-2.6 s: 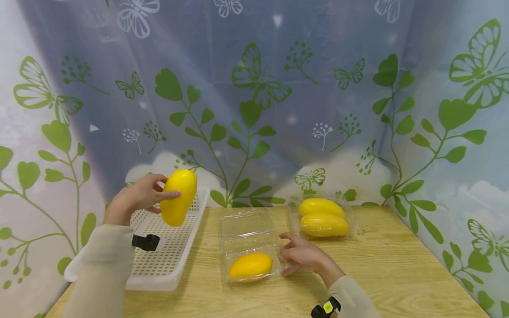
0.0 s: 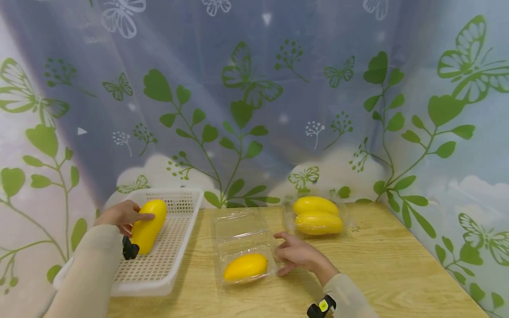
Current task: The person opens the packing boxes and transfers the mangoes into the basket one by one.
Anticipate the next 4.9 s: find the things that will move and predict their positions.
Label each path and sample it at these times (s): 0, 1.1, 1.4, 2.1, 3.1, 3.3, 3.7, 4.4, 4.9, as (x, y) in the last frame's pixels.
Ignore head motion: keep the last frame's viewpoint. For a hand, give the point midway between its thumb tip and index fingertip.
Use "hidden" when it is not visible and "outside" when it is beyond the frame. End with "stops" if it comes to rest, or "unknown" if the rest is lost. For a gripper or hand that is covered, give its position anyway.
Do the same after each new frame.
large yellow mango: (149, 226) (153, 230) (151, 229) hidden (135, 231) stops

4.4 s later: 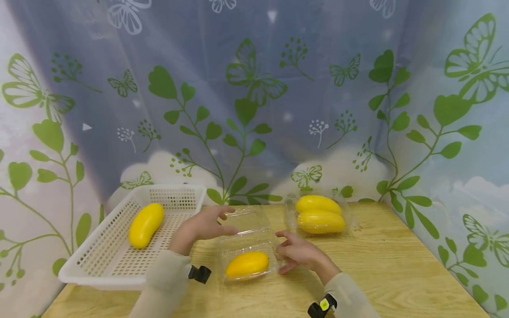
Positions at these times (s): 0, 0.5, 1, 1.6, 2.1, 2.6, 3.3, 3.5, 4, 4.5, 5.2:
left hand: (238, 218) (251, 235) (255, 243) (256, 247) (256, 251) (257, 253) stops

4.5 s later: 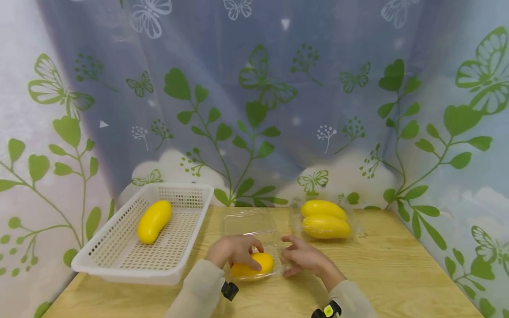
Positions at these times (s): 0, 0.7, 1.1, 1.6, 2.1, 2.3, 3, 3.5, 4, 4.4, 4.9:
small orange-yellow mango: (252, 266) (251, 265) (252, 265) (252, 264) (252, 265) (251, 265) (251, 261) (252, 259) (250, 253) (247, 249) (247, 245)
left hand: (262, 256) (262, 257) (262, 257) (262, 258) (262, 258) (262, 257) (263, 252) (263, 249) (261, 244) (258, 241) (258, 237)

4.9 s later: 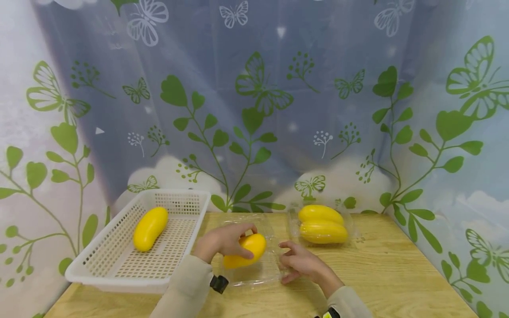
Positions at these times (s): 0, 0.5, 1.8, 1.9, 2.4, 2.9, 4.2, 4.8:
small orange-yellow mango: (244, 252) (243, 245) (239, 243) (237, 243) (230, 240) (225, 237) (209, 233) (199, 230)
left hand: (256, 242) (254, 234) (249, 227) (248, 227) (241, 224) (236, 222) (221, 219) (212, 215)

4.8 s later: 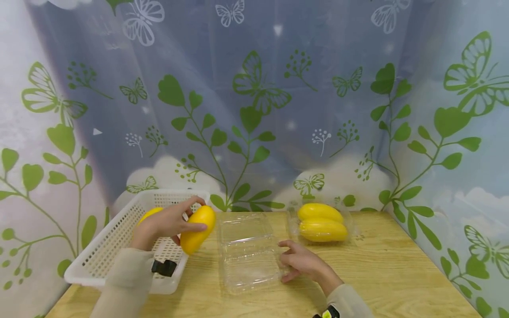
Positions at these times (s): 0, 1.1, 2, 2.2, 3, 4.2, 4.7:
small orange-yellow mango: (198, 230) (174, 229) (153, 232) (150, 234) (135, 240) (124, 256) (126, 259)
left hand: (211, 215) (188, 215) (169, 218) (165, 219) (153, 223) (142, 239) (141, 243)

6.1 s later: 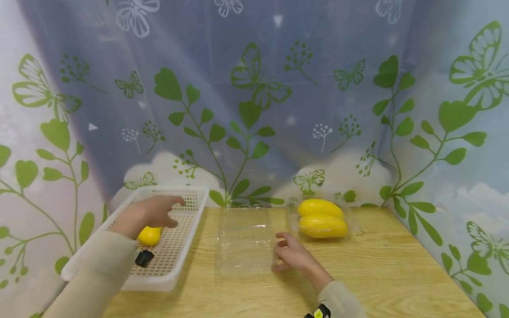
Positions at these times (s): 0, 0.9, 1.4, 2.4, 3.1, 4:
clear plastic clamshell box: (246, 243) (245, 237) (240, 238) (239, 234) stops
left hand: (185, 214) (232, 220) (238, 221) (263, 219) (285, 218) (296, 213)
right hand: (275, 239) (272, 233) (266, 234) (275, 225) (305, 211) (338, 204)

